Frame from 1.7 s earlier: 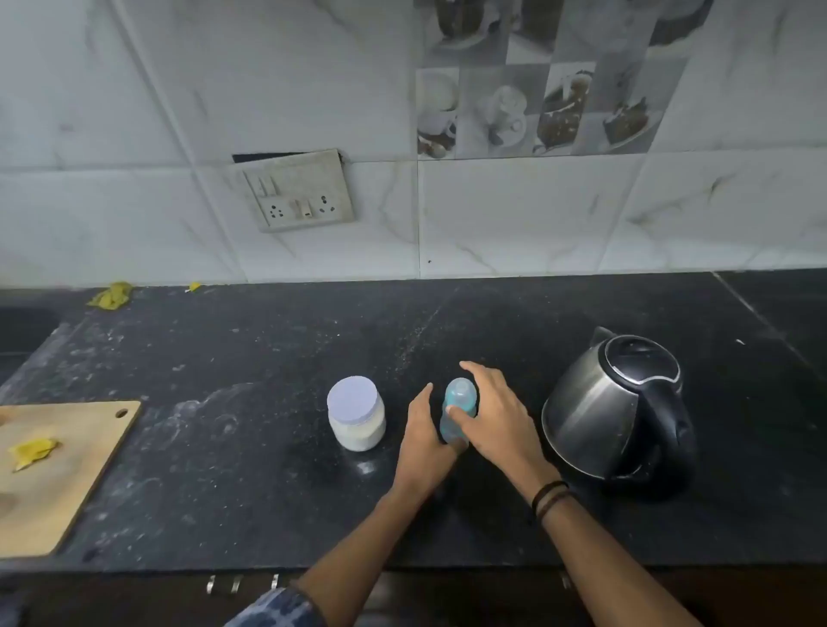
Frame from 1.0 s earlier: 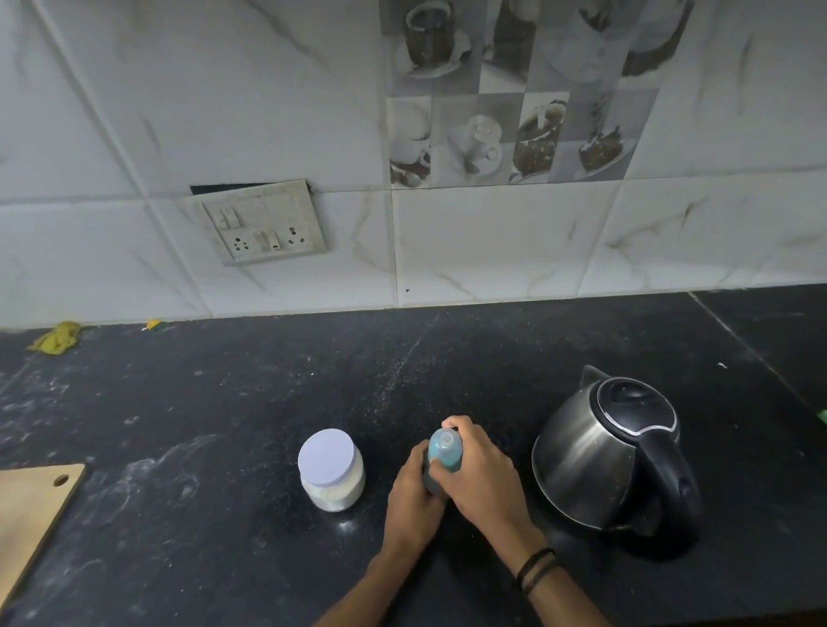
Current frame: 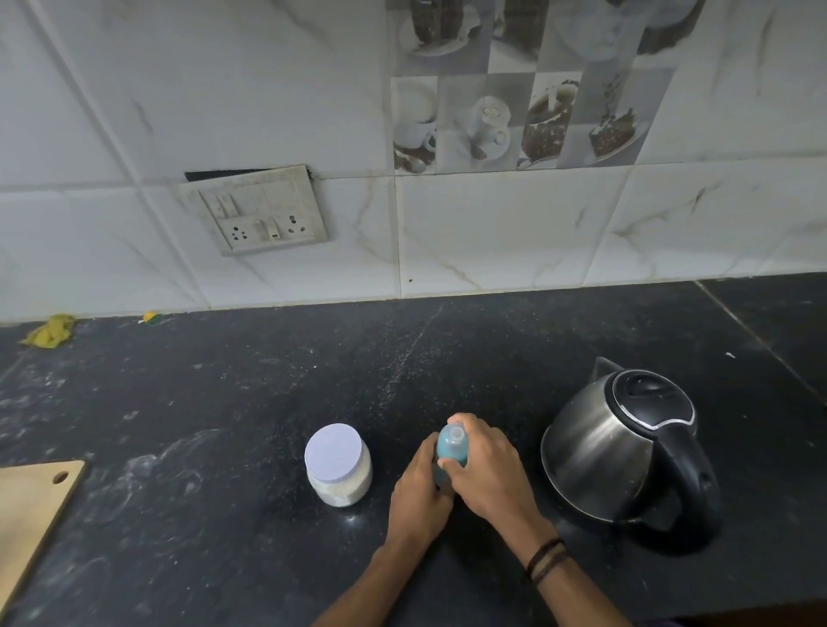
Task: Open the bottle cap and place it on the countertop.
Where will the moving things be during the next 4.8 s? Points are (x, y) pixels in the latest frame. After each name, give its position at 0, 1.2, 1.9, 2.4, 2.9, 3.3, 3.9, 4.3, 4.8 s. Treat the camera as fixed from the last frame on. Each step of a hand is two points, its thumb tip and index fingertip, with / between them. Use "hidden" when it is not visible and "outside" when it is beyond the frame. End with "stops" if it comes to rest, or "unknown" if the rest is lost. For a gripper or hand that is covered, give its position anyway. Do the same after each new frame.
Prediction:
right hand: (441, 459)/(451, 418) (442, 462)/(443, 410) (447, 463)/(441, 414) (443, 464)/(454, 436) (455, 469)/(448, 441) (434, 473)/(450, 428) (435, 459)/(447, 411) (458, 472)/(437, 420) (445, 472)/(434, 424)

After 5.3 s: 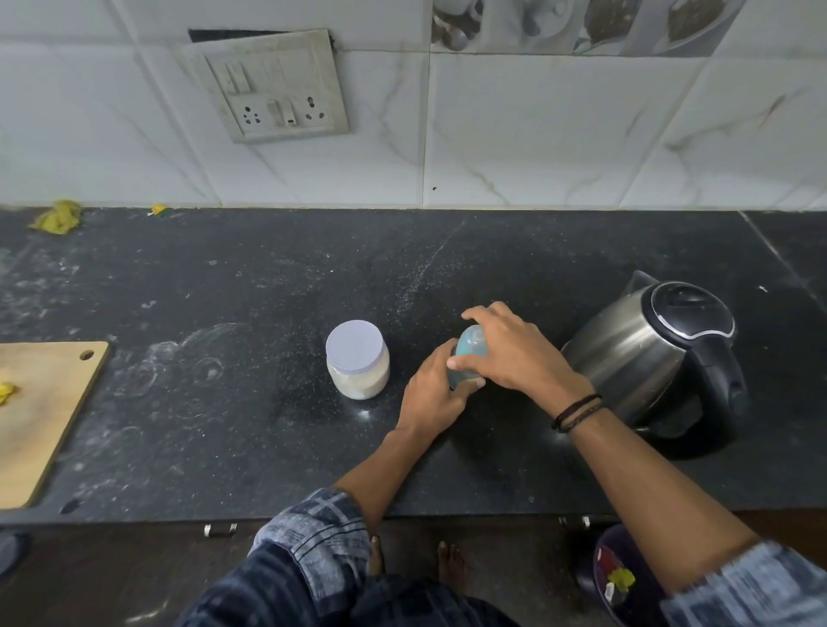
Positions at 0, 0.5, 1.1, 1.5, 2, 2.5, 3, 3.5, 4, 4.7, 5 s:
teal and clear baby bottle cap: (472, 343) (472, 344) (475, 343) (474, 344) (474, 345) (476, 346) (476, 346) (501, 331) (504, 334) stops
left hand: (479, 381)/(460, 341) (478, 381)/(461, 343) (479, 381)/(461, 343) (481, 379)/(465, 346) (480, 379)/(464, 345) (481, 380)/(462, 346) (480, 380)/(461, 344) (481, 379)/(465, 341) (486, 384)/(463, 341) (489, 385)/(450, 333) (472, 413)/(428, 363)
right hand: (452, 361)/(465, 315) (462, 343)/(469, 316) (459, 348)/(469, 301) (459, 342)/(475, 298) (465, 352)/(463, 314) (461, 352)/(473, 311) (463, 368)/(468, 305) (492, 344)/(491, 315) (501, 348)/(500, 317) (509, 334)/(508, 300) (495, 328)/(495, 305)

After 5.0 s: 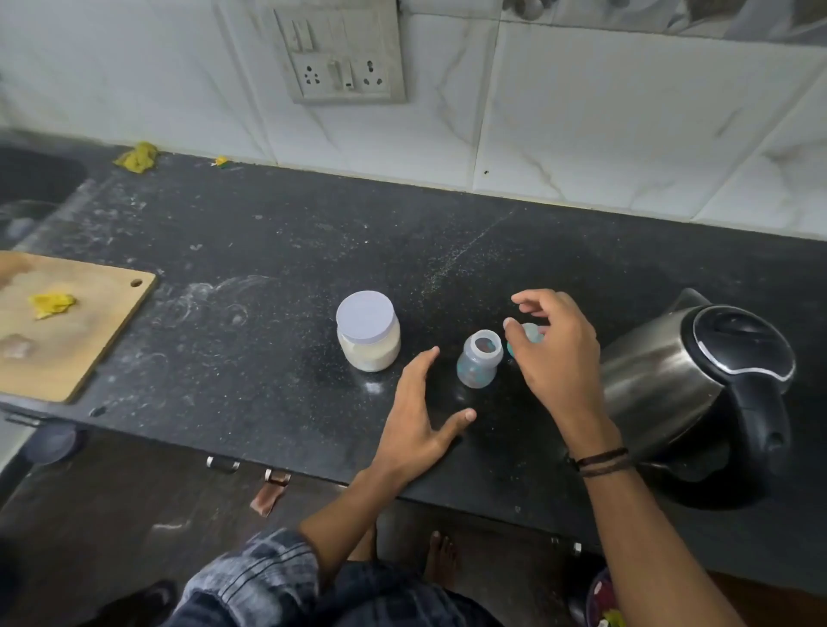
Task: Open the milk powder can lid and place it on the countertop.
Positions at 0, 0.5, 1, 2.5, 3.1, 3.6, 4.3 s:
left hand: (470, 407)/(436, 348) (386, 372)/(314, 331) (389, 340)/(364, 297) (394, 350)/(359, 302) (397, 349)/(362, 305) (394, 345)/(361, 306) (396, 353)/(365, 299)
right hand: (510, 323)/(515, 298) (371, 335)/(393, 306) (323, 319)/(363, 288) (340, 334)/(349, 300) (329, 332)/(358, 285) (341, 326)/(361, 295) (335, 328)/(351, 289)

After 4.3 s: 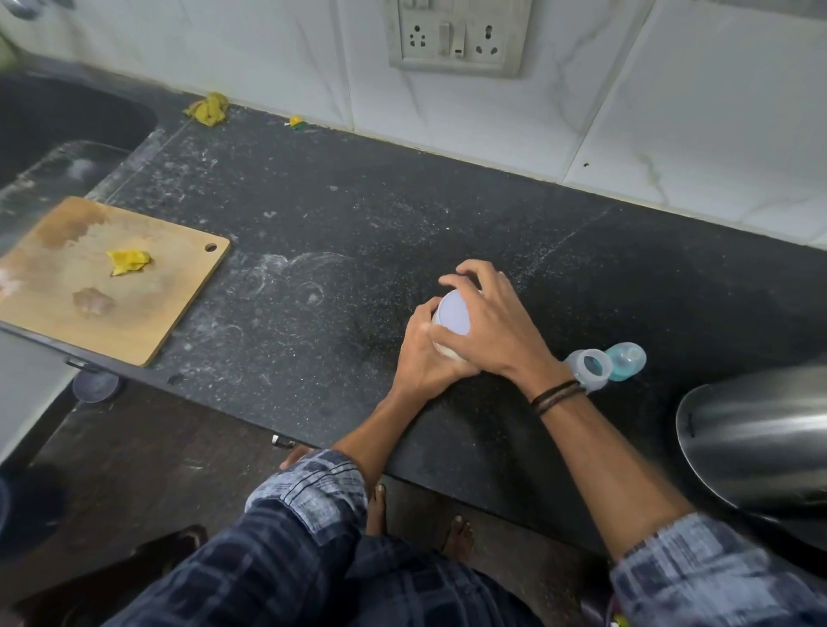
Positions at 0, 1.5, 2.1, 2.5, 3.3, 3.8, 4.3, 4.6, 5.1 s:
round lavender jar lid: (456, 313) (457, 314) (456, 313) (457, 316) (462, 317) (463, 315) (470, 310) (485, 307) (527, 331)
right hand: (432, 326)/(447, 285) (436, 323)/(446, 298) (420, 318)/(449, 285) (440, 332)/(440, 298) (443, 338)/(447, 285) (444, 335)/(458, 282) (453, 335)/(462, 275) (462, 322)/(493, 269) (503, 343)/(546, 297)

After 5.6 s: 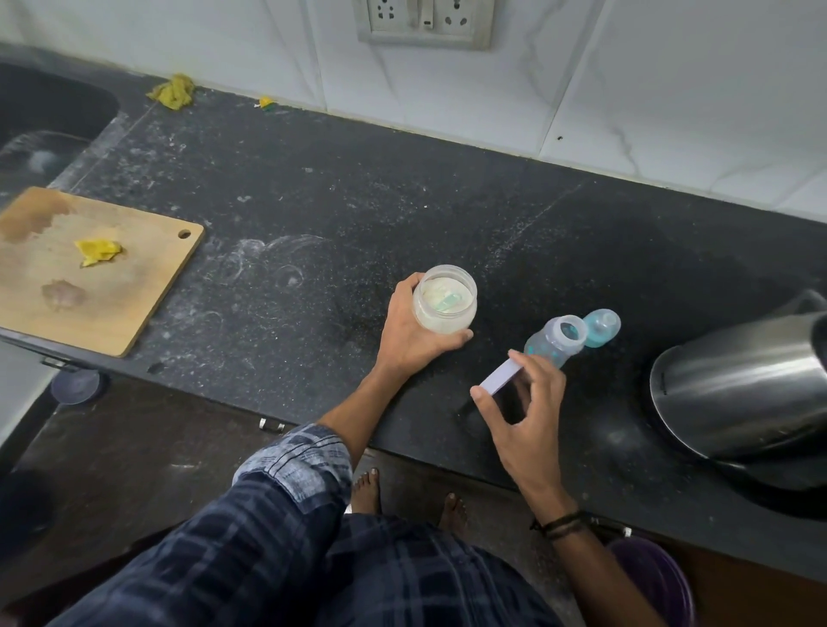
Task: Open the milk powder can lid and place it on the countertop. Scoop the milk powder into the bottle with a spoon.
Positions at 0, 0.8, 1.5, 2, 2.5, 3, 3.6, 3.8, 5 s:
round lavender jar lid: (500, 378) (477, 386) stops
small light blue measuring spoon: (448, 301) (448, 301) (453, 298) (454, 296) (455, 297) (462, 303) (464, 294) (456, 284) (461, 292)
right hand: (477, 390)/(510, 351) (459, 416)/(494, 384) (455, 288)/(461, 276) (464, 280)/(465, 277) (459, 284)/(461, 281) (477, 298)/(480, 300) (477, 296)/(480, 298) (475, 285)/(479, 288) (489, 299)/(484, 293)

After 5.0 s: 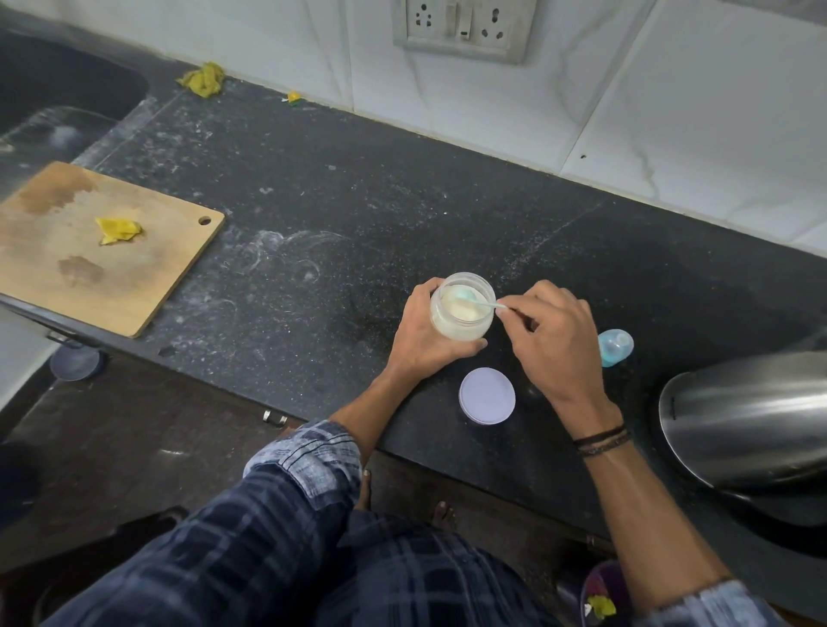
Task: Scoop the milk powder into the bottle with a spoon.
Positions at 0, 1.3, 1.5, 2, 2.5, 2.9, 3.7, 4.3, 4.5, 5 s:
right hand: (508, 310)/(504, 303) (497, 295)/(496, 297) (502, 297)/(502, 299) (498, 314)/(496, 309) (506, 307)/(505, 303) (507, 313)/(503, 312) (489, 305)/(486, 305) (485, 299)/(482, 299) (492, 294)/(490, 295) (517, 309)/(513, 306)

